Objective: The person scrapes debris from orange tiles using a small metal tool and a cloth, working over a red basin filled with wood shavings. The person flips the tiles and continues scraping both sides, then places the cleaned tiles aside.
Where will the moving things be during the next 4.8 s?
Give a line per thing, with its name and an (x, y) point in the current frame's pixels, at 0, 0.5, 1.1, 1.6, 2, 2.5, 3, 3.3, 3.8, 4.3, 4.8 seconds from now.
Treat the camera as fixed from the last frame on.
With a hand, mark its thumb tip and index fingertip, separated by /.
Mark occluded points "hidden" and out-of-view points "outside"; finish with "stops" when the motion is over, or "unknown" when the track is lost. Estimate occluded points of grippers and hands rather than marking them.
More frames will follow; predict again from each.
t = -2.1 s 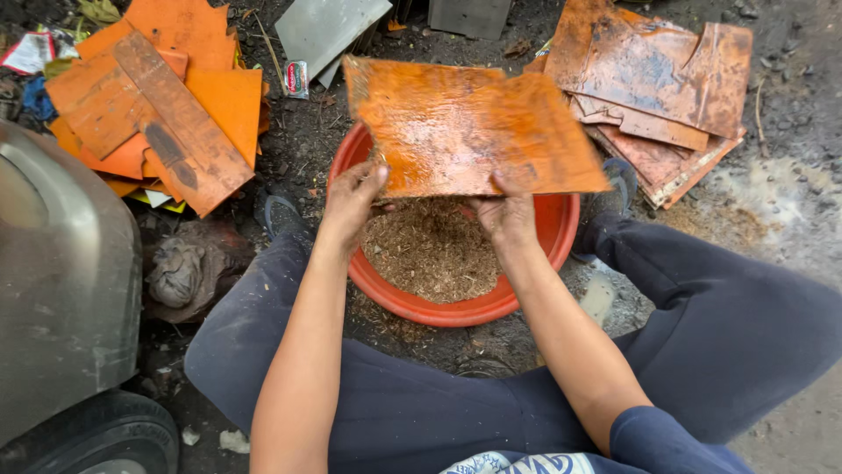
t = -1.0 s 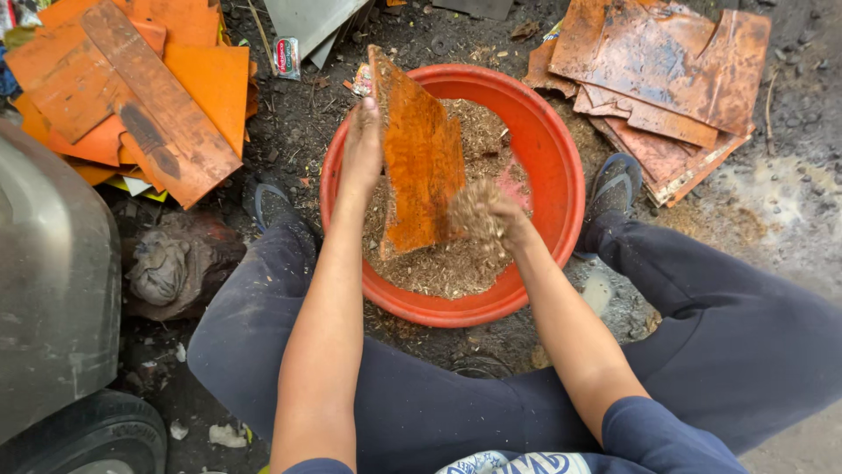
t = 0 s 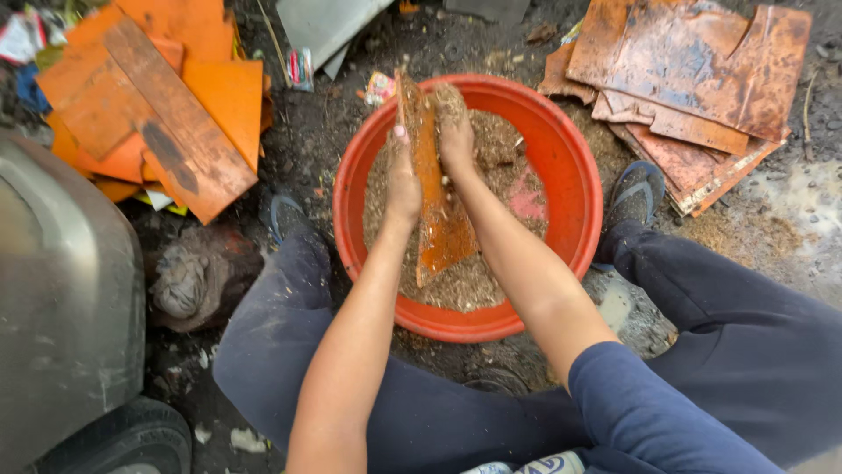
broken orange tile: (432, 184) (445, 192) (432, 174) (431, 188) (430, 180) (429, 173) (428, 168) (432, 179) (422, 170) (425, 193) (443, 205)
left hand: (398, 137)/(416, 120) (421, 134)/(407, 119) (406, 149)/(425, 135) (392, 149)/(389, 127) (396, 145)/(386, 129) (395, 145)/(386, 127) (395, 146)/(402, 132) (390, 146)/(395, 130) (385, 149)/(391, 135) (381, 160)/(385, 146) (415, 131)/(402, 122)
right hand: (445, 106)/(452, 86) (437, 74)/(429, 65) (444, 213)/(444, 187) (454, 220)/(460, 204) (442, 251)/(448, 218) (438, 250)/(439, 221) (436, 229)/(438, 195) (477, 203)/(478, 189) (432, 212)/(432, 183) (491, 278)/(495, 254) (494, 224)/(491, 211)

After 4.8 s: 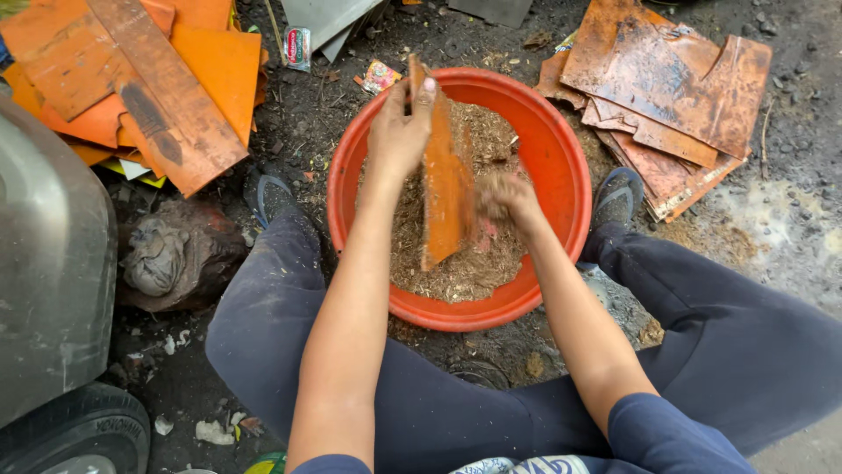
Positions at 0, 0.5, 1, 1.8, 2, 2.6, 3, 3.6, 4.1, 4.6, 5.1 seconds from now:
broken orange tile: (445, 171) (443, 200) (443, 197) (434, 191) (422, 198) (432, 189) (428, 178) (419, 169) stops
left hand: (426, 91)/(409, 83) (412, 151)/(404, 135) (409, 145)/(406, 133) (392, 146)/(392, 139) (389, 149)/(390, 143) (397, 138)/(392, 110) (399, 125)/(401, 115) (370, 111)/(370, 109) (374, 111)/(373, 111) (384, 103)/(385, 102) (388, 107)/(391, 105)
right hand: (487, 199)/(485, 187) (464, 140)/(464, 127) (440, 140)/(446, 113) (450, 139)/(450, 133) (440, 164)/(437, 150) (445, 211)/(450, 198) (449, 193)/(451, 172) (462, 243)/(466, 227) (450, 204)/(453, 200) (440, 208)/(445, 209) (432, 231)/(437, 221)

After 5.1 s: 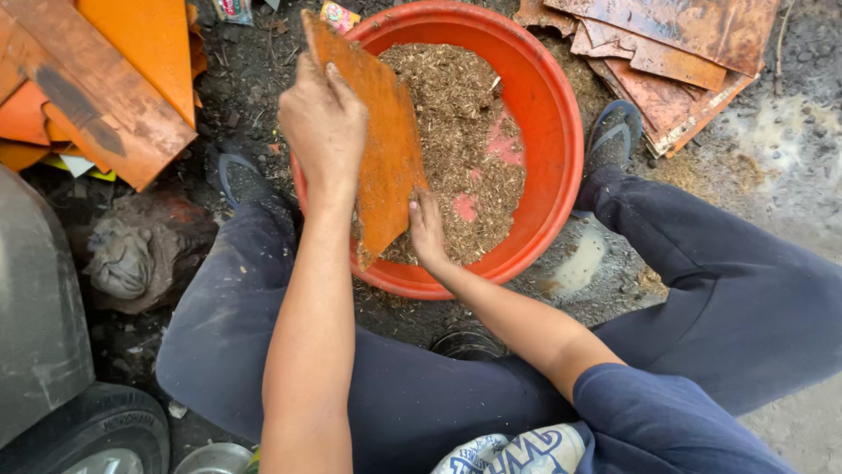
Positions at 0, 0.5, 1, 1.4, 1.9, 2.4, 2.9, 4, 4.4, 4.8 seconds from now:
broken orange tile: (382, 142) (392, 142) (387, 138) (393, 134) (391, 145) (397, 140) (396, 136) (397, 152) (398, 153) (392, 144)
left hand: (330, 73)/(334, 69) (335, 74)/(332, 65) (332, 70)/(331, 63) (339, 68)/(328, 53) (335, 69)/(327, 64) (334, 65)/(323, 56) (335, 63)/(325, 54) (343, 83)/(335, 77) (331, 86)/(329, 93) (325, 83)/(326, 81)
right hand: (419, 196)/(424, 183) (442, 154)/(434, 123) (479, 159)/(478, 141) (484, 214)/(481, 182) (478, 231)/(475, 206) (475, 234)/(463, 189) (429, 227)/(452, 186) (449, 142)/(435, 143) (428, 140)/(422, 130) (422, 137)/(416, 125)

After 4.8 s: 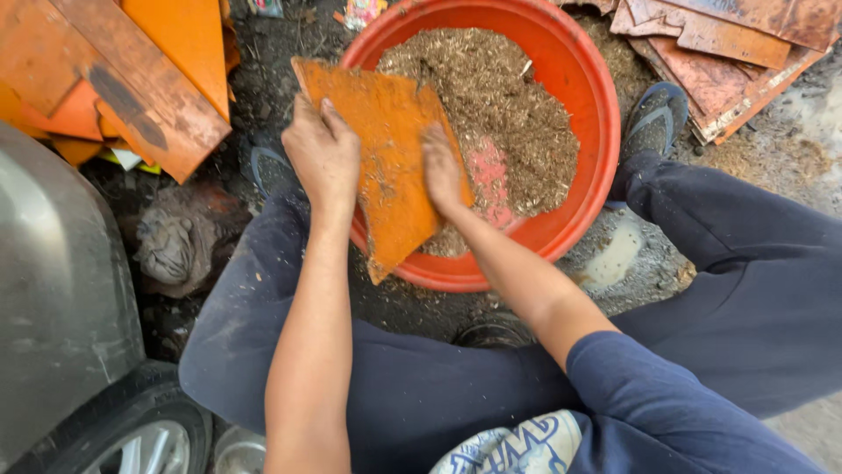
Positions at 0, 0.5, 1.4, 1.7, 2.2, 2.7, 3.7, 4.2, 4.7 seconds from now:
left hand: (329, 104)/(331, 102) (331, 107)/(333, 107) (337, 69)/(345, 62) (331, 72)/(335, 68) (334, 70)/(358, 68) (332, 73)/(335, 52) (332, 75)/(308, 56) (328, 74)/(310, 53) (307, 68)/(301, 44)
right hand: (429, 150)/(424, 139) (423, 136)/(424, 116) (387, 136)/(383, 103) (380, 61)/(381, 35) (395, 102)/(391, 76) (408, 181)/(410, 153) (422, 203)/(431, 186) (441, 187)/(446, 164) (414, 153)/(417, 123)

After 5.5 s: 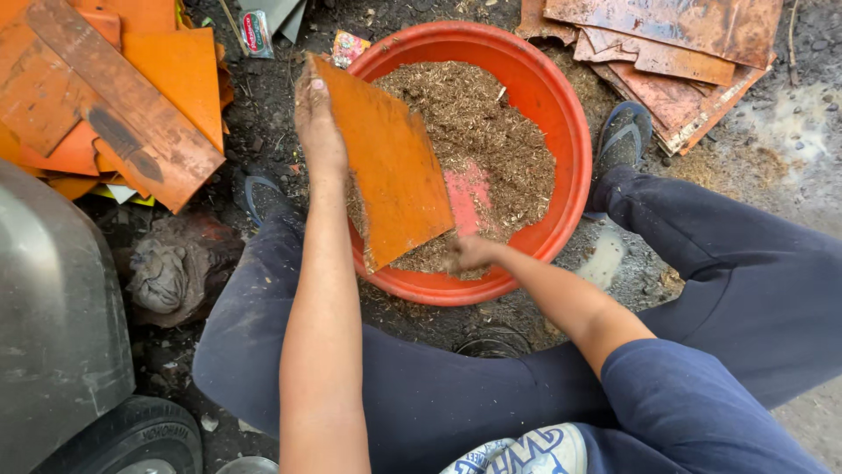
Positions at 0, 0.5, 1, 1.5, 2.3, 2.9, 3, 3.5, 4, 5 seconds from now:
broken orange tile: (391, 169) (380, 169) (380, 165) (389, 194) (413, 201) (388, 192) (393, 193) stops
left hand: (316, 83)/(311, 63) (310, 95)/(317, 77) (317, 90)/(321, 73) (347, 148)/(325, 110) (364, 178)/(343, 138) (341, 156)/(310, 109) (347, 150)/(315, 101) (352, 131)/(327, 88) (352, 136)/(324, 95) (325, 103)/(332, 86)
right hand: (446, 274)/(447, 254) (415, 136)/(425, 116) (400, 138)/(409, 122) (387, 142)/(391, 113) (440, 122)/(453, 121) (443, 202)/(447, 182) (447, 229)/(448, 199) (449, 233)/(438, 233) (387, 128)/(394, 105) (386, 129)/(391, 105)

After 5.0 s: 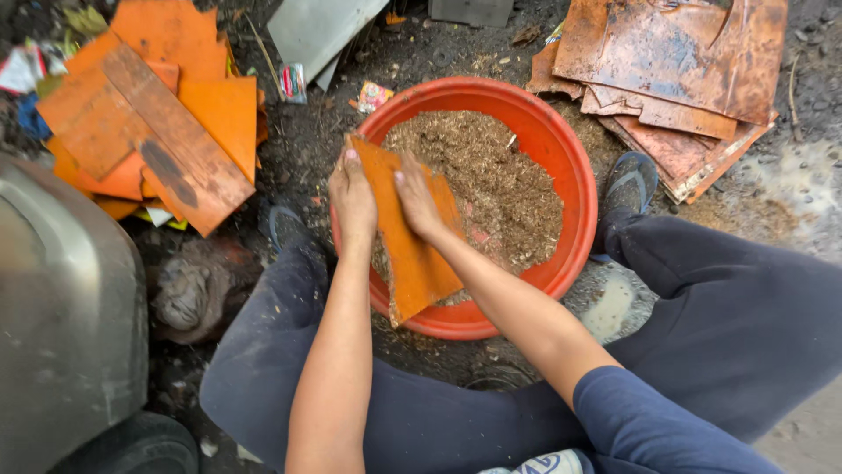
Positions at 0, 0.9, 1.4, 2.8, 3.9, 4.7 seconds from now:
broken orange tile: (410, 230) (404, 221) (408, 216) (412, 228) (413, 222) (398, 219)
right hand: (404, 171)/(410, 149) (429, 250)/(435, 225) (427, 228)/(432, 203) (444, 196)/(450, 186) (456, 309)/(463, 294) (413, 189)/(413, 166)

